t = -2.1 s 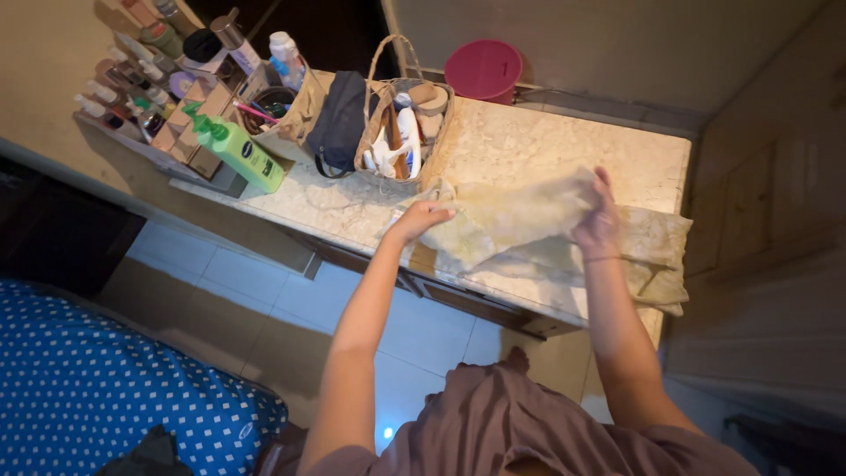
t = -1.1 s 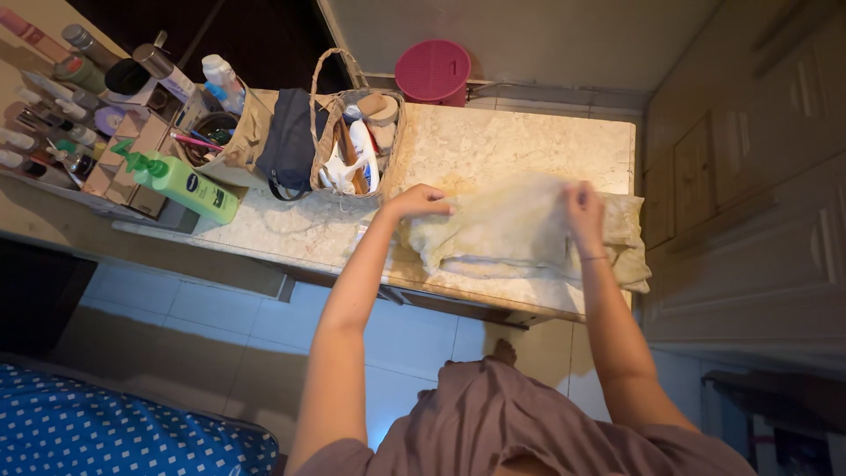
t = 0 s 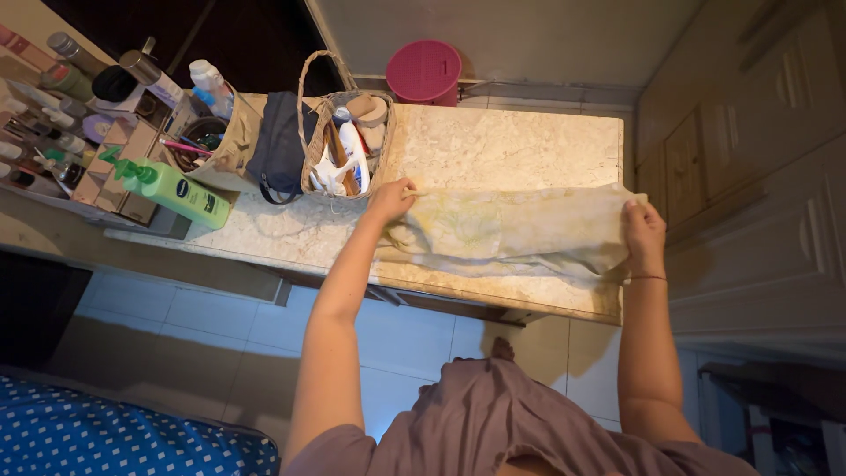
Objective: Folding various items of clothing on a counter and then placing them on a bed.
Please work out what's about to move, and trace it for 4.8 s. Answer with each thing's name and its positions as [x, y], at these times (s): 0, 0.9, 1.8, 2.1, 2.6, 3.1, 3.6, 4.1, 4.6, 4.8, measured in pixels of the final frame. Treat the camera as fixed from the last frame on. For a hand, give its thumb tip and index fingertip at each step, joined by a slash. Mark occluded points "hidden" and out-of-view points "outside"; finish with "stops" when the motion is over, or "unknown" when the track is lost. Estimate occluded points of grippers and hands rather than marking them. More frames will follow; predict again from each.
yellow tie-dye garment: [509, 229] [511, 233] [503, 251] [509, 252] [491, 276] [500, 261] [558, 264] [540, 261] [486, 291] [469, 311]
left hand: [417, 200]/[413, 191] [494, 233]/[482, 203] [432, 237]/[419, 218] [398, 254]/[398, 249] [390, 289]/[404, 296] [469, 259]/[466, 252] [539, 272]/[537, 243] [462, 254]/[456, 240] [453, 285]/[484, 278] [432, 301]/[457, 276]
right hand: [631, 200]/[624, 204] [622, 217]/[637, 201] [590, 244]/[612, 226] [437, 286]/[439, 255] [401, 307]/[397, 295] [448, 293]/[449, 267] [572, 285]/[578, 276] [467, 317]/[485, 276] [458, 326]/[443, 311] [423, 376]/[414, 346]

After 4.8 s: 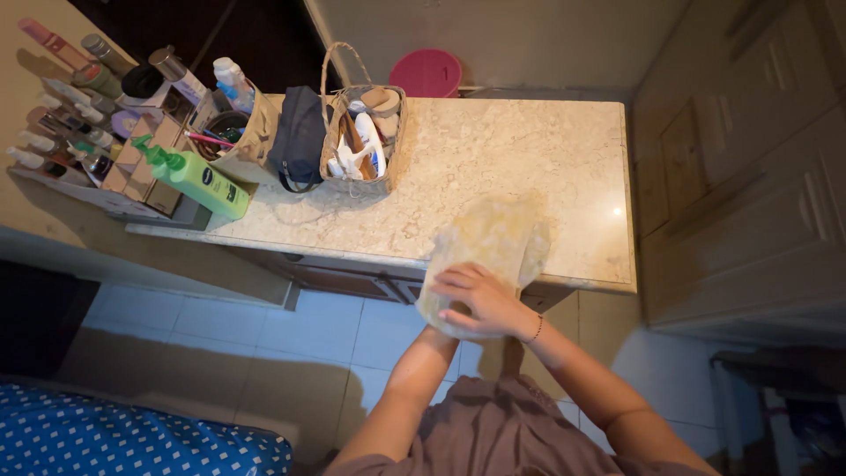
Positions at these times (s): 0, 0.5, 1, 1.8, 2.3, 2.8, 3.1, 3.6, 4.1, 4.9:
yellow tie-dye garment: [486, 254] [433, 319] outside outside hidden hidden hidden hidden outside outside
left hand: [450, 247]/[473, 222] [394, 313]/[408, 281] [316, 446]/[334, 394] outside outside outside outside outside outside outside
right hand: [444, 317]/[434, 290] [463, 266]/[470, 240] [396, 395]/[392, 401] outside outside outside outside outside outside outside

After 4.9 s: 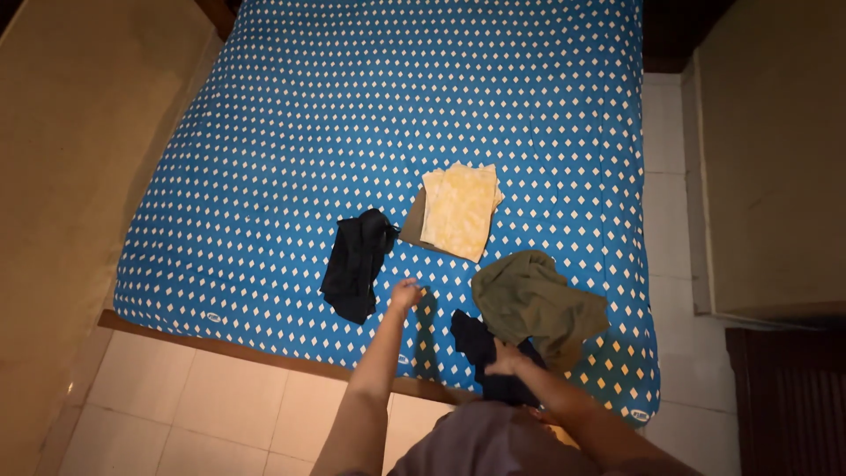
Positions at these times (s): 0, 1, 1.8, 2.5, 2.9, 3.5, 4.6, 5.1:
black shorts: [492, 360] [598, 295] [720, 383] [757, 329] [789, 357] [748, 314] [715, 316] [716, 352]
left hand: [425, 277]/[422, 268] [580, 241]/[587, 235] [681, 314]/[710, 271] [669, 227]/[688, 221] [714, 294]/[733, 274] [628, 197]/[644, 196] [687, 231]/[689, 243] [731, 292]/[738, 310]
right hand: [486, 368]/[493, 333] [580, 287]/[598, 244] [706, 329]/[714, 301] [840, 352]/outside [829, 308]/[815, 293] [821, 360]/[817, 318] [732, 309]/[728, 298] [711, 328]/[739, 324]

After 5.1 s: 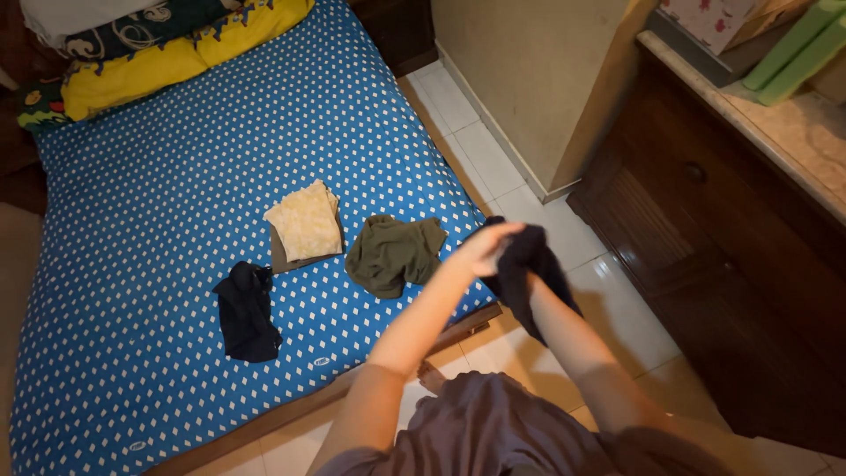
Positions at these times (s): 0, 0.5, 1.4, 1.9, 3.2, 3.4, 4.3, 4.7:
black shorts: [529, 271] [492, 232] [475, 253] [506, 298] [482, 259] [493, 239] [479, 238] [467, 224]
left hand: [521, 226]/[533, 234] [470, 243]/[471, 238] [370, 251]/[387, 242] [524, 268]/[536, 289] [506, 238]/[492, 246] [489, 248]/[480, 224] [398, 214]/[389, 203] [429, 183]/[418, 177]
right hand: [545, 254]/[558, 240] [507, 211]/[490, 201] [594, 217]/[591, 216] [495, 267]/[487, 256] [483, 247]/[488, 211] [517, 201]/[510, 187] [551, 201]/[544, 202] [512, 173]/[519, 178]

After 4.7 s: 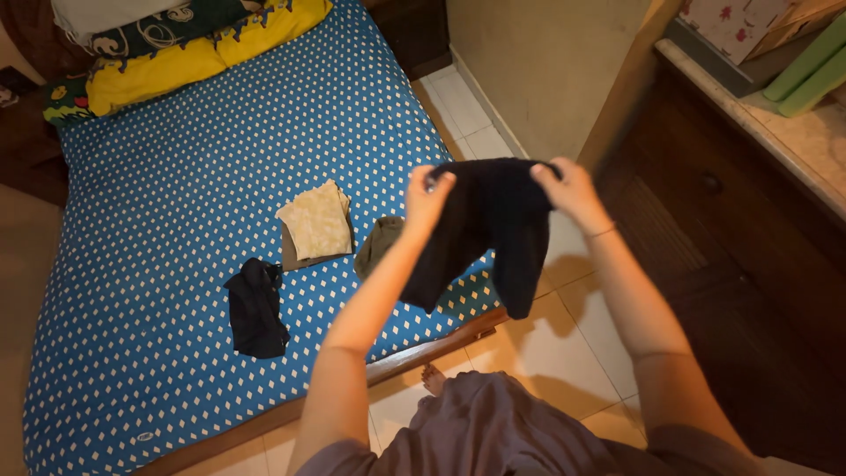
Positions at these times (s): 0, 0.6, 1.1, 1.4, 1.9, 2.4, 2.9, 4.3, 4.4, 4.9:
yellow tie-dye garment: [316, 221] [316, 221] [316, 221] [316, 221] [316, 221] [316, 221] [316, 221] [213, 152] [222, 141] [300, 158]
folded brown garment: [290, 249] [290, 249] [290, 249] [290, 249] [290, 249] [290, 249] [290, 249] [290, 214] [302, 201] [328, 221]
black shorts: [486, 218] [478, 215] [435, 222] [384, 156] [430, 261] [404, 264] [397, 294] [292, 173] stops
left hand: [450, 176]/[439, 170] [478, 204]/[450, 148] [427, 184]/[421, 177] [397, 195]/[390, 180] [439, 314]/[433, 307] [426, 277]/[421, 270] [358, 322]/[363, 335] [297, 221]/[308, 222] [305, 205]/[316, 206] [381, 236]/[392, 234]
right hand: [534, 169]/[540, 173] [510, 191]/[497, 180] [488, 177]/[484, 174] [464, 186]/[457, 179] [488, 306]/[476, 300] [445, 308]/[437, 278] [462, 341]/[449, 318] [419, 295]/[413, 289] [430, 285]/[424, 281] [473, 281]/[470, 279]

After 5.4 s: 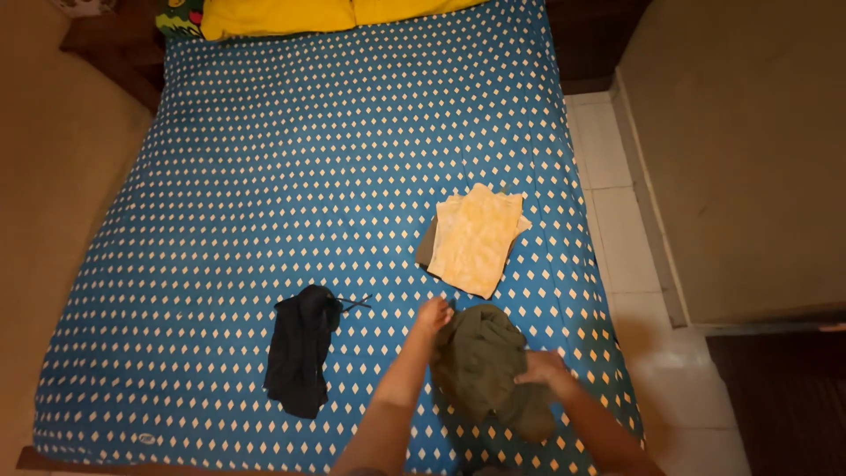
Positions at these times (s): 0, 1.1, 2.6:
olive green shirt: [492, 370] [580, 380] [481, 286]
left hand: [445, 288]/[448, 290] [472, 268]/[465, 276] [322, 213]/[324, 203]
right hand: [514, 382]/[522, 350] [625, 301]/[593, 269] [627, 198]/[625, 170]

